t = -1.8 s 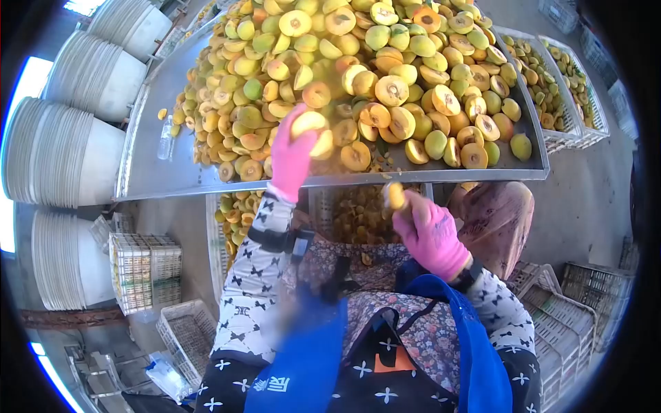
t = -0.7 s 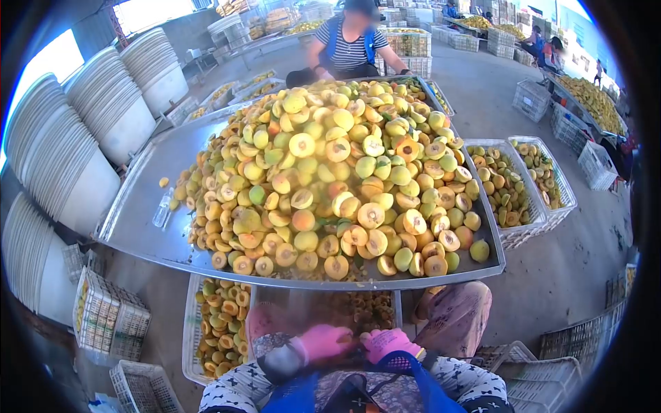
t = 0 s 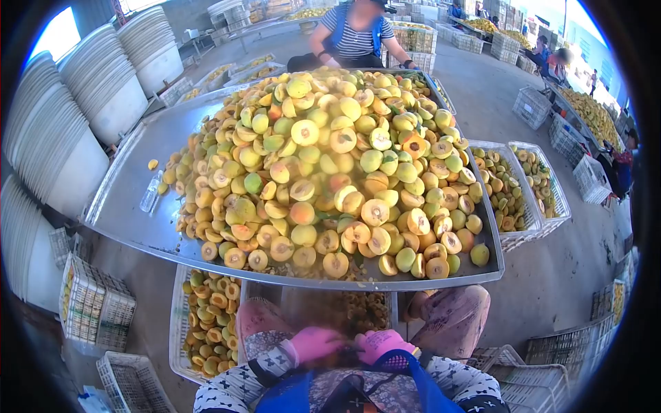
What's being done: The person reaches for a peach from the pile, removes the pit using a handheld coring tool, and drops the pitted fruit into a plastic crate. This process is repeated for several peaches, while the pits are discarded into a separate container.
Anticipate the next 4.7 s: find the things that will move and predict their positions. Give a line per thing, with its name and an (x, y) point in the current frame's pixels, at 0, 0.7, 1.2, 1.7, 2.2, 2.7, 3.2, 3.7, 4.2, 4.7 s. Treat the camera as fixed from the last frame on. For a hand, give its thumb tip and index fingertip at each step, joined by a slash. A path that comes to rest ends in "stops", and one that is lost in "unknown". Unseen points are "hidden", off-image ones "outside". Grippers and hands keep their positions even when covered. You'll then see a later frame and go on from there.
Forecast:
metal coring tool: hidden hidden (366, 305) (368, 278) (377, 281) (352, 296) (350, 308) (347, 312) (339, 314) (342, 315)
large yellow peach half: hidden (317, 361) (341, 313) (345, 300) (331, 289) (322, 288) (326, 298) (327, 299) (330, 298) (336, 298)
left hand: (343, 347)/(343, 339) (337, 349)/(330, 346) (342, 317)/(347, 298) (335, 302)/(344, 273) (314, 284)/(332, 264) (322, 284)/(323, 261) (314, 286)/(319, 271) (323, 292)/(324, 276) (312, 279)/(329, 273) (318, 279)/(335, 275)
right hand: (357, 355)/(362, 344) (354, 361)/(355, 349) (354, 323)/(356, 308) (359, 298)/(362, 281) (365, 297)/(366, 294) (347, 314)/(357, 298) (345, 322)/(354, 305) (343, 327)/(352, 315) (331, 334)/(332, 332) (336, 337)/(337, 338)

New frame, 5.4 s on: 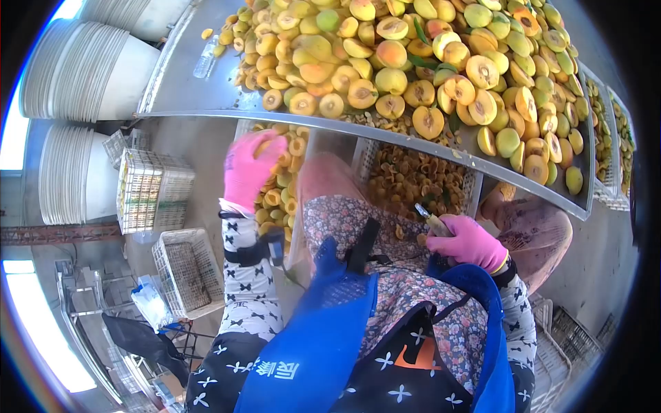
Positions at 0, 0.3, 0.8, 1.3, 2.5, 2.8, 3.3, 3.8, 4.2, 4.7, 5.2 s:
metal coring tool: (435, 224) (434, 217) (446, 175) (453, 150) (438, 176) (436, 186) (424, 193) (449, 184) (442, 182) (436, 188) (436, 206)
yellow peach half: (332, 106) (330, 102) (362, 103) (438, 156) (426, 160) (425, 172) (416, 183) (423, 156) (432, 167) (434, 176) (430, 175)
left hand: (281, 143)/(270, 130) (338, 105)/(321, 94) (354, 93)/(355, 76) (454, 167)/(444, 130) (435, 152)/(433, 125) (429, 145)/(438, 138) (411, 151)/(433, 155) (398, 133)/(425, 115) (425, 135)/(441, 120) (438, 153)/(443, 132) (432, 130)/(447, 160)
right hand: (430, 243)/(434, 244) (427, 235)/(430, 235) (431, 193)/(440, 175) (439, 165)/(453, 151) (432, 194)/(446, 183) (433, 208)/(444, 193) (426, 218)/(433, 203) (442, 195)/(453, 184) (439, 199)/(452, 185) (429, 213)/(442, 199) (425, 237)/(422, 236)

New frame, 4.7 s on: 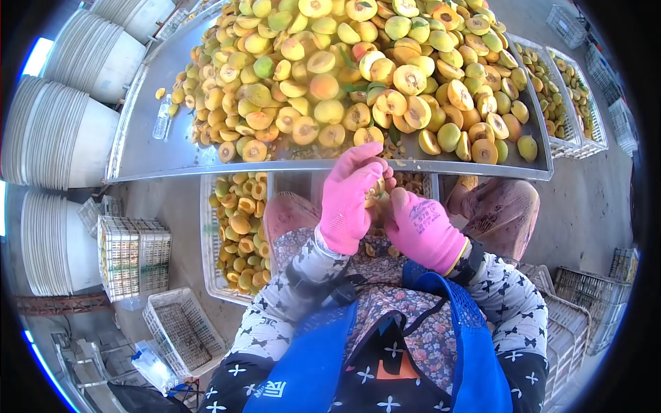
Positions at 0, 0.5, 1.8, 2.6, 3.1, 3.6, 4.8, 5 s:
metal coring tool: (385, 198) (383, 214) (389, 206) (389, 190) (373, 207) (386, 229) (377, 192) (386, 221)
yellow peach half: (254, 152) (254, 152) (251, 144) (371, 180) (364, 181) (370, 198) hidden hidden
yellow peach half: (227, 152) (227, 152) (227, 152) (227, 152) (227, 152) (227, 152) (352, 175) (351, 177)
left hand: (374, 167)/(376, 147) (362, 148)/(384, 170) (247, 140)/(240, 123) (361, 166)/(369, 149) (339, 153)/(364, 154) (372, 156)/(394, 188) (345, 152)/(353, 140) (339, 153)/(347, 139)
right hand: (385, 223)/(393, 207) (380, 244)/(378, 243) (381, 223)/(387, 207) (393, 207)/(399, 190) (366, 234)/(373, 222) (386, 260)/(386, 257) (373, 207)/(379, 186) (390, 234)/(398, 217)

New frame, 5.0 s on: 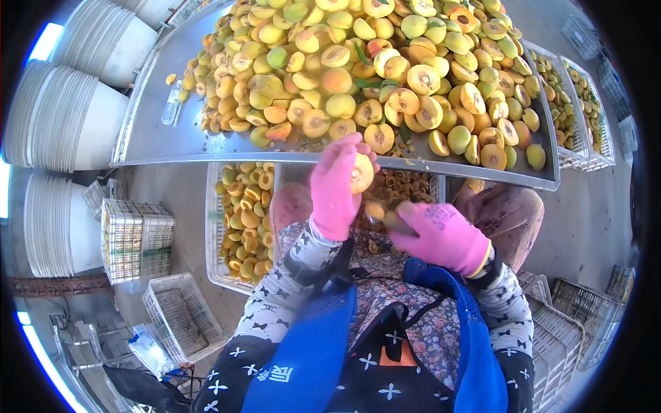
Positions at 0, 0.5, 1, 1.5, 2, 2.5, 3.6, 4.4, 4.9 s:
metal coring tool: (391, 219) (402, 206) (387, 207) (380, 211) (409, 193) (392, 197) (396, 234) (400, 222) (398, 205)
yellow peach half: (359, 173) (358, 188) (375, 196) (375, 190) (369, 178) (377, 187) (364, 194) hidden hidden
yellow peach half: (315, 123) (315, 123) (315, 123) (315, 123) (315, 123) (315, 123) (315, 123) (324, 123) (377, 194)
left hand: (349, 148)/(358, 135) (354, 170)/(365, 150) (373, 172)/(373, 153) (372, 167)/(370, 151) (348, 169)/(366, 142) (370, 166)/(381, 151) (365, 168)/(376, 188) (332, 133)/(314, 117) (362, 163)/(388, 161)
right hand: (395, 233)/(403, 216) (394, 223)/(404, 207) (390, 221)/(398, 205) (372, 224)/(384, 213) (404, 204)/(415, 196) (391, 214)/(402, 200) (391, 256)/(393, 253) (402, 234)/(409, 221) (393, 219)/(401, 198)

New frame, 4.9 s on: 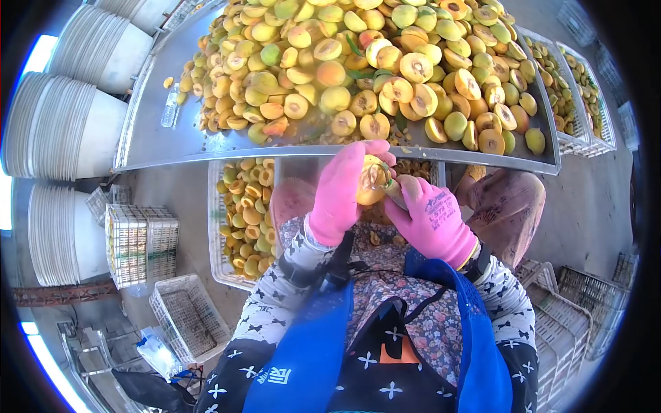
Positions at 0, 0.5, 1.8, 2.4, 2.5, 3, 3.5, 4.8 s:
metal coring tool: (395, 192) (393, 209) (394, 216) (410, 225) (405, 218) (412, 187) (397, 179) (397, 219)
yellow peach half: (372, 181) (385, 194) (377, 193) hidden hidden hidden hidden hidden
yellow peach half: (344, 124) (344, 124) (344, 124) (344, 124) (344, 124) (350, 128) (378, 168) hidden
left hand: (355, 151)/(381, 148) (381, 162)/(396, 158) (381, 170)/(395, 176) (267, 169)/(264, 158) (278, 143)/(276, 138) (365, 136)/(341, 118) (362, 142)/(380, 133) (249, 169)/(254, 168)
right hand: (391, 207)/(398, 184) (385, 229)/(396, 213) (388, 241)/(389, 240) (410, 240)/(417, 223) (406, 232)/(413, 215) (409, 203)/(414, 187) (392, 197)/(403, 182) (400, 234)/(401, 226)

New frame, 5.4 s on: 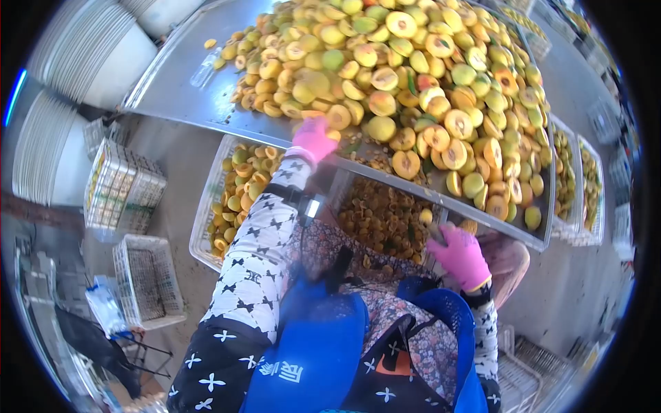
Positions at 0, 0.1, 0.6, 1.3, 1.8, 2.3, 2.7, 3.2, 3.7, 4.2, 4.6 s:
metal coring tool: (434, 231) (442, 222) (433, 231) (419, 233) (411, 229) (406, 229) (406, 235) (406, 246) (420, 244) (417, 239) (427, 200)
red-blushed peach half: (330, 134) (337, 136) (379, 200) (387, 228) (393, 209) (396, 214) (401, 217) (407, 219) hidden hidden hidden
large greenish-yellow peach half: (312, 86) (312, 86) (312, 86) (312, 86) (312, 86) (312, 86) (312, 86) (312, 86) (312, 86) (316, 84) (377, 147)
left hand: (333, 141)/(325, 127) (343, 137)/(337, 124) (373, 182)/(387, 180) (401, 211)/(404, 199) (394, 190)/(406, 187) (405, 199)/(410, 189) (398, 182)/(411, 193) (413, 184)/(422, 210) (273, 172)/(269, 162) (330, 95)/(326, 67) (354, 123)/(385, 120)
right hand: (433, 242)/(441, 237) (438, 234)/(445, 229) (424, 235)/(438, 233) (416, 241)/(428, 236) (405, 239)/(416, 227) (397, 241)/(410, 236) (394, 249)/(398, 252) (395, 266)/(393, 261) (415, 261)/(427, 252) (413, 250)/(419, 238) (417, 212)/(430, 196)

